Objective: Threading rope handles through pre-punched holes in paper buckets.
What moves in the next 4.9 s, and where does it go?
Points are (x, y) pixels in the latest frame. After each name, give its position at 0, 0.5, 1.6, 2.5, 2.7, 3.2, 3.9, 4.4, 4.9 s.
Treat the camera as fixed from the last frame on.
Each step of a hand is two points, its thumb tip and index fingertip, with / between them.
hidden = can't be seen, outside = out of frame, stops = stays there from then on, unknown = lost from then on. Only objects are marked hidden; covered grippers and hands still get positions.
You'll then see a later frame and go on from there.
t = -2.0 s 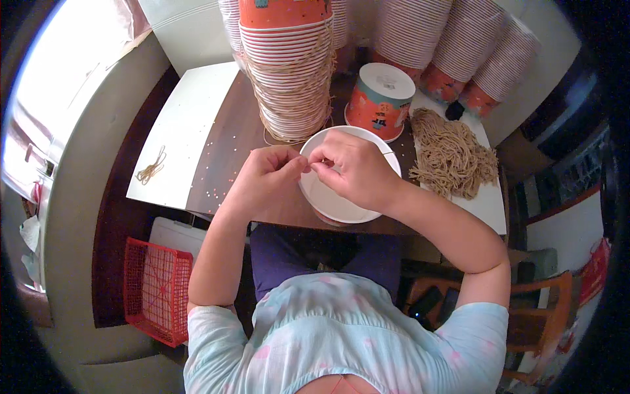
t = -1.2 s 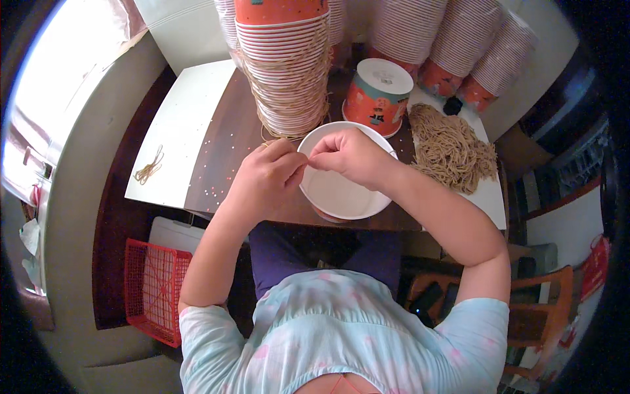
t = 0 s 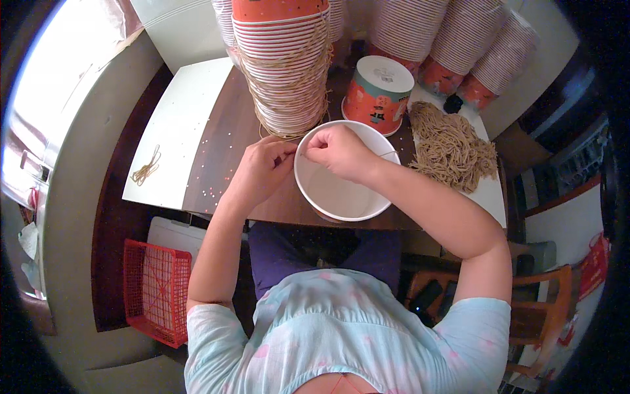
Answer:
orange paper bucket with white interior: (345, 173) (346, 173) (326, 154) (323, 154) (322, 153) (307, 151) (288, 158) stops
tan rope handle: (354, 158) (354, 157) (309, 209) (322, 203) (319, 205) (315, 196) (307, 202) (305, 203) (305, 198)
left hand: (292, 158)/(298, 147) (292, 159)/(296, 150) (305, 213)/(309, 215) (312, 215)/(320, 200) (315, 210)/(314, 199) (311, 204)/(316, 206) (300, 205)/(302, 206) (306, 205)/(306, 207) (307, 210)/(301, 202)
right hand: (306, 153)/(312, 159) (303, 152)/(309, 159) (327, 220)/(329, 212) (319, 219)/(322, 216) (322, 214)/(326, 211) (321, 202)/(319, 194) (314, 201)/(308, 202) stops

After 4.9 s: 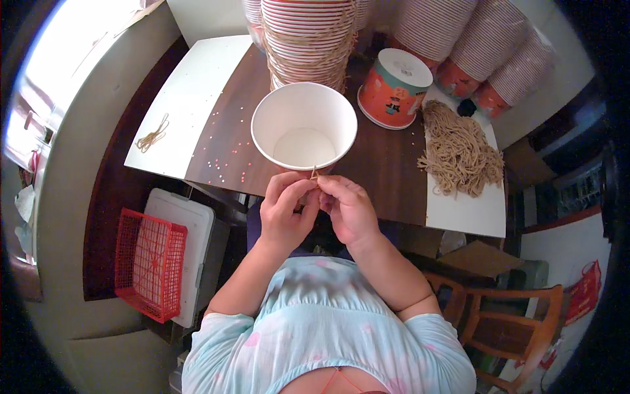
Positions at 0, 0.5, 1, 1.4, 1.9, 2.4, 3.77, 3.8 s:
orange paper bucket with white interior: (304, 132) (304, 131) (305, 133) (305, 132) (300, 130) (305, 134) (357, 145) (357, 145)
tan rope handle: (314, 177) (314, 177) (315, 181) (313, 179) (307, 187) (326, 206) (334, 189) (334, 190)
left hand: (315, 190)/(310, 181) (314, 190)/(309, 182) (312, 192)/(307, 187) (306, 187)/(300, 186) (304, 199)/(309, 197) (329, 242)/(331, 243) (315, 172)/(331, 192) (316, 178)/(331, 195)
right hand: (324, 178)/(318, 178) (324, 178)/(316, 178) (325, 173)/(318, 175) (326, 170)/(331, 171) (330, 182)/(338, 163) (322, 177)/(321, 172) (357, 175)/(354, 170) (360, 174)/(356, 170)

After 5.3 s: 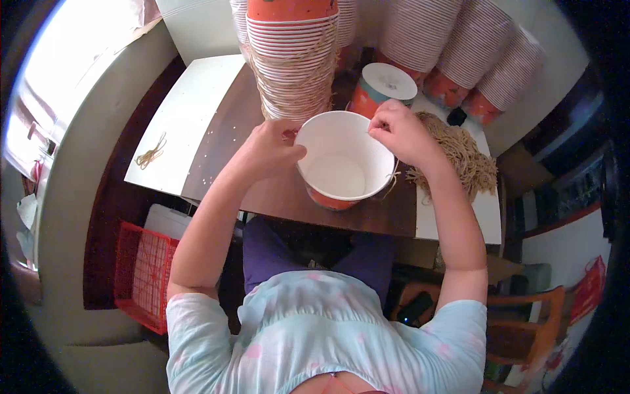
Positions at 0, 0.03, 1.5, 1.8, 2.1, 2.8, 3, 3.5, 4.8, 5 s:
orange paper bucket with white interior: (344, 161) (344, 160) (331, 175) (329, 176) stops
tan rope handle: (396, 170) (396, 171) (375, 211) (373, 209) (374, 205) (378, 189) (379, 193) (379, 190) (333, 178) (333, 183)
left hand: (296, 139)/(294, 123) (296, 140)/(295, 126) (300, 142)/(295, 141) (297, 147)/(290, 142) (303, 170)/(302, 153) (424, 347)/(487, 368) (389, 346)/(447, 352) (352, 361)/(365, 340) (320, 175)/(321, 182) (319, 180)/(318, 185)
right hand: (372, 128)/(374, 126) (370, 133)/(373, 131) (359, 147)/(364, 146) (357, 146)/(361, 144) (358, 148)/(361, 146) (363, 147)/(365, 146) (357, 156)/(358, 155) (362, 156)/(362, 156) (339, 180)/(340, 174) (338, 185)/(339, 178)

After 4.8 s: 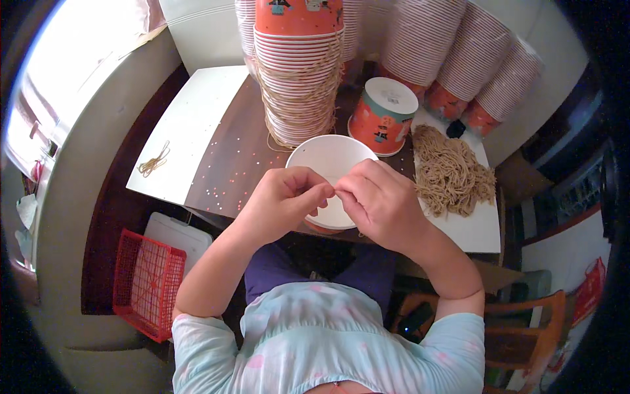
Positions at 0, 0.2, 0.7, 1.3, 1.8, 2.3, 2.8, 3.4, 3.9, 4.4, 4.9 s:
orange paper bucket with white interior: (333, 184) (333, 184) (333, 184) (344, 186) (343, 186) (344, 187) (346, 162) (338, 164) (340, 172) (340, 175) (333, 176)
tan rope handle: (340, 191) (340, 195) (351, 201) hidden hidden (339, 169) (376, 160) (316, 193) (322, 191) (320, 198) (323, 211)
left hand: (328, 188)/(328, 195) (326, 193)/(325, 197) (305, 183)/(302, 167) (293, 165)/(301, 160) (291, 163)/(298, 162) (293, 162)/(298, 161) (300, 177)/(299, 175) (294, 200)/(299, 202) (317, 201)/(321, 196) (311, 203)/(312, 199) (306, 220)/(302, 218)
right hand: (346, 192)/(347, 186) (345, 198)/(346, 191) (337, 181)/(342, 177) (315, 169)/(318, 172) (313, 165)/(316, 168) (313, 161)/(316, 165) (311, 165)/(314, 168) (342, 203)/(350, 188) (320, 194)/(318, 187) (327, 201)/(327, 195) (322, 230)/(323, 225)

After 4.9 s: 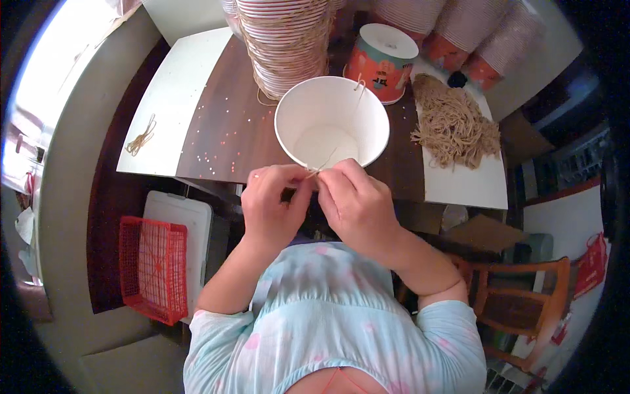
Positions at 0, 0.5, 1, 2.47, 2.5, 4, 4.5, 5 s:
orange paper bucket with white interior: (331, 126) (297, 123) (288, 122) (283, 124) stops
tan rope handle: (323, 164) (299, 156) (293, 157) stops
left hand: (304, 176)/(300, 174) (301, 177)/(295, 174) (299, 180)/(295, 177) (292, 182)/(291, 175) (292, 182)/(290, 174) (295, 174)/(293, 172) (290, 173)/(291, 176) (286, 172)/(286, 175)
right hand: (323, 186)/(324, 180) (313, 176)/(308, 169) (314, 168)/(307, 169) (307, 166)/(298, 167) (306, 167)/(297, 167) (312, 169)/(303, 173) (306, 165)/(295, 165) (310, 161)/(301, 161)

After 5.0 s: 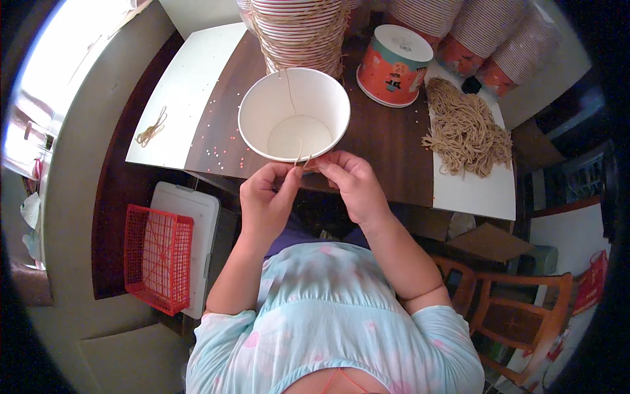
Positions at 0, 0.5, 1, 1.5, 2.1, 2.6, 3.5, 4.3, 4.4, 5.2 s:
orange paper bucket with white interior: (294, 120) (299, 118) (303, 117) (304, 118) (314, 118) (328, 120) (316, 66) outside outside outside
tan rope handle: (299, 151) (299, 148) (298, 147) (304, 151) (311, 136) (302, 135) (306, 138) hidden hidden hidden
left hand: (296, 169)/(295, 172) (296, 165)/(297, 168) (297, 166)/(298, 168) (303, 171)/(300, 171) (306, 168)/(298, 175) (288, 154)/(287, 160) (226, 110)/(259, 94) outside outside outside
right hand: (320, 159)/(311, 158) (323, 161)/(326, 159) (326, 163)/(331, 161) (312, 176)/(316, 166) (312, 173)/(317, 162) (323, 168)/(327, 165) (398, 93)/(397, 52) unknown

